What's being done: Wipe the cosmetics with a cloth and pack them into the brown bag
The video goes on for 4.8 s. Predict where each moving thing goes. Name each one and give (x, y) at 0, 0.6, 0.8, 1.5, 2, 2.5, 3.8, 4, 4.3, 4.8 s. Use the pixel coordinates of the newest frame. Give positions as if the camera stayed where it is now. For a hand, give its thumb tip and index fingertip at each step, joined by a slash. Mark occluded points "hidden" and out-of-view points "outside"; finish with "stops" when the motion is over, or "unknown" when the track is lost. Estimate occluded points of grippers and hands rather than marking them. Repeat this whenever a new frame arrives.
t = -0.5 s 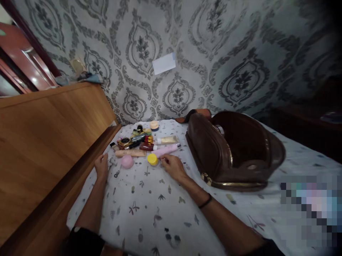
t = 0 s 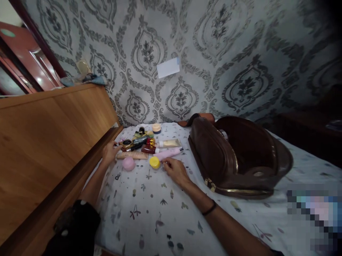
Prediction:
square gold compact with black round center: (127, 144) (127, 143) (124, 138) (156, 189) stops
small white cloth: hidden hidden hidden (137, 201) (142, 182) (145, 181) (142, 185) (141, 191) (137, 199) (145, 204)
left hand: (121, 146)/(118, 145) (129, 147)/(126, 140) (127, 146)/(124, 137) (136, 207)/(143, 186) (143, 182)/(142, 184) (148, 178)/(145, 181) (145, 184)/(149, 181) (143, 192)/(147, 187) (140, 200)/(144, 194) (142, 203)/(153, 198)
right hand: (165, 164)/(162, 166) (165, 163)/(161, 165) (164, 163)/(161, 165) (159, 201)/(159, 171) (162, 207)/(155, 172) stops

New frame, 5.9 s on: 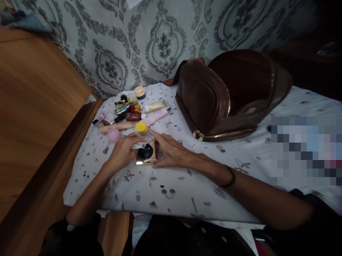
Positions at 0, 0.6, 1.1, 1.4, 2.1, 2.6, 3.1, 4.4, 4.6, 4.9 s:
small white cloth: (138, 146) (146, 143) (133, 151) (132, 162) (151, 149) (137, 151) (140, 152) (132, 147) (132, 147) (130, 149)
left hand: (136, 147)/(147, 142) (139, 145)/(152, 140) (129, 153)/(139, 147) (126, 165)/(139, 157) (141, 155)/(155, 149) (133, 153)/(142, 146) (135, 155)/(146, 148) (132, 148)/(138, 141) (132, 149)/(139, 142) (127, 151)/(136, 142)
right hand: (152, 168)/(147, 128) (152, 168)/(147, 127) (153, 167)/(146, 127) (153, 167)/(146, 128) (152, 167)/(146, 128) (152, 167)/(146, 129) (152, 167)/(145, 129) (154, 161)/(136, 139) (149, 163)/(138, 139) (148, 159)/(142, 139)

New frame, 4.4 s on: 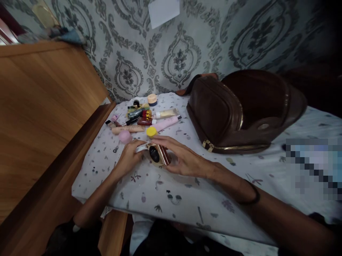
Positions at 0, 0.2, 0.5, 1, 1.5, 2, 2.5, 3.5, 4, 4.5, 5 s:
square gold compact with black round center: (157, 154) (156, 154) (153, 153) (153, 154) (150, 153) (152, 159) (151, 155) (150, 148) (152, 148) (162, 162) (214, 125)
small white cloth: (142, 149) (142, 149) (140, 150) (142, 148) (149, 158) (147, 156) (150, 153) (153, 161) (152, 161) (144, 158) (154, 161)
left hand: (142, 150)/(148, 144) (142, 151)/(149, 145) (137, 152)/(146, 144) (133, 152)/(147, 140) (138, 160)/(151, 152) (139, 160)/(150, 154) (147, 164)/(157, 158) (153, 170)/(155, 168) (147, 170)/(156, 167) (141, 160)/(151, 145) (155, 164)/(163, 156)
right hand: (163, 164)/(150, 141) (159, 165)/(151, 141) (157, 161)/(155, 142) (155, 165)/(150, 143) (155, 165)/(147, 147) (156, 152)/(139, 147) (155, 152)/(136, 145) (151, 145)/(147, 135) (160, 146)/(152, 141) (163, 151)/(155, 144) (228, 108)/(211, 100)

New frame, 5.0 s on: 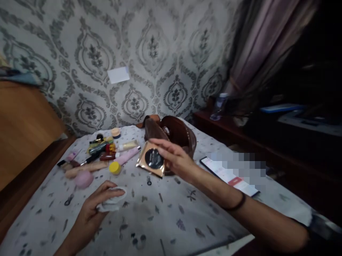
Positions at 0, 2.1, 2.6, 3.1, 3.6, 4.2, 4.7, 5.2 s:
small white cloth: (113, 201) (132, 196) stops
left hand: (114, 204)/(121, 193) (132, 198)/(138, 190) stops
right hand: (156, 148)/(150, 140) (177, 136)/(170, 135) (172, 138)/(170, 136) (177, 136)/(172, 137) (173, 135)/(170, 135) (169, 147)/(163, 142) unknown

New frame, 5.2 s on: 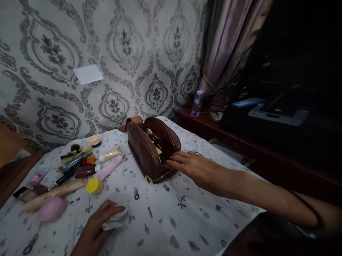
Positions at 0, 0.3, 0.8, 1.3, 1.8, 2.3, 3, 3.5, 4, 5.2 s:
small jar with yellow lid: (95, 186) (95, 186) (95, 186) (95, 186) (95, 186) (95, 186) (95, 185) (107, 202) (103, 202) (96, 208)
small white cloth: (115, 218) (117, 219) (116, 216) (107, 213) (108, 210) (108, 212) (104, 206) (102, 201) (96, 203) (121, 230)
left hand: (113, 223)/(124, 209) (115, 222)/(125, 209) (107, 228)/(124, 209) (106, 219)/(117, 207) (108, 216)/(118, 206) (107, 216)/(118, 205) (97, 187)/(90, 175) (103, 212)/(104, 190) (102, 208)/(105, 198) (119, 241)/(126, 243)

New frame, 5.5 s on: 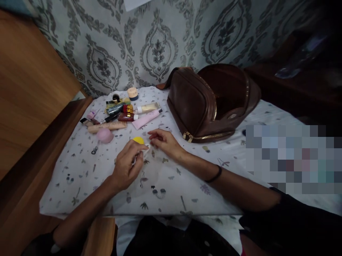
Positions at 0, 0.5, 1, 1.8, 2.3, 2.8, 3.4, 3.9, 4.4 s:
small jar with yellow lid: (138, 142) (138, 142) (138, 142) (140, 146) (141, 145) (147, 148) (152, 145) (150, 146) (151, 149)
small white cloth: (143, 151) (157, 159) (149, 161) (134, 149) (132, 145) (140, 149) (150, 149) (141, 148) (145, 149)
left hand: (143, 155)/(153, 152) (158, 162)/(172, 153) (149, 163)/(155, 164) (133, 148)/(144, 146) (131, 142)/(138, 136) (136, 149)/(144, 143) (146, 153)/(156, 146) (136, 150)/(144, 148) (139, 148)/(149, 145)
right hand: (152, 141)/(147, 135) (150, 141)/(148, 135) (147, 141)/(144, 135) (137, 154)/(136, 142) (138, 153)/(138, 142) (149, 154)/(147, 143) (153, 153)/(150, 142) stops

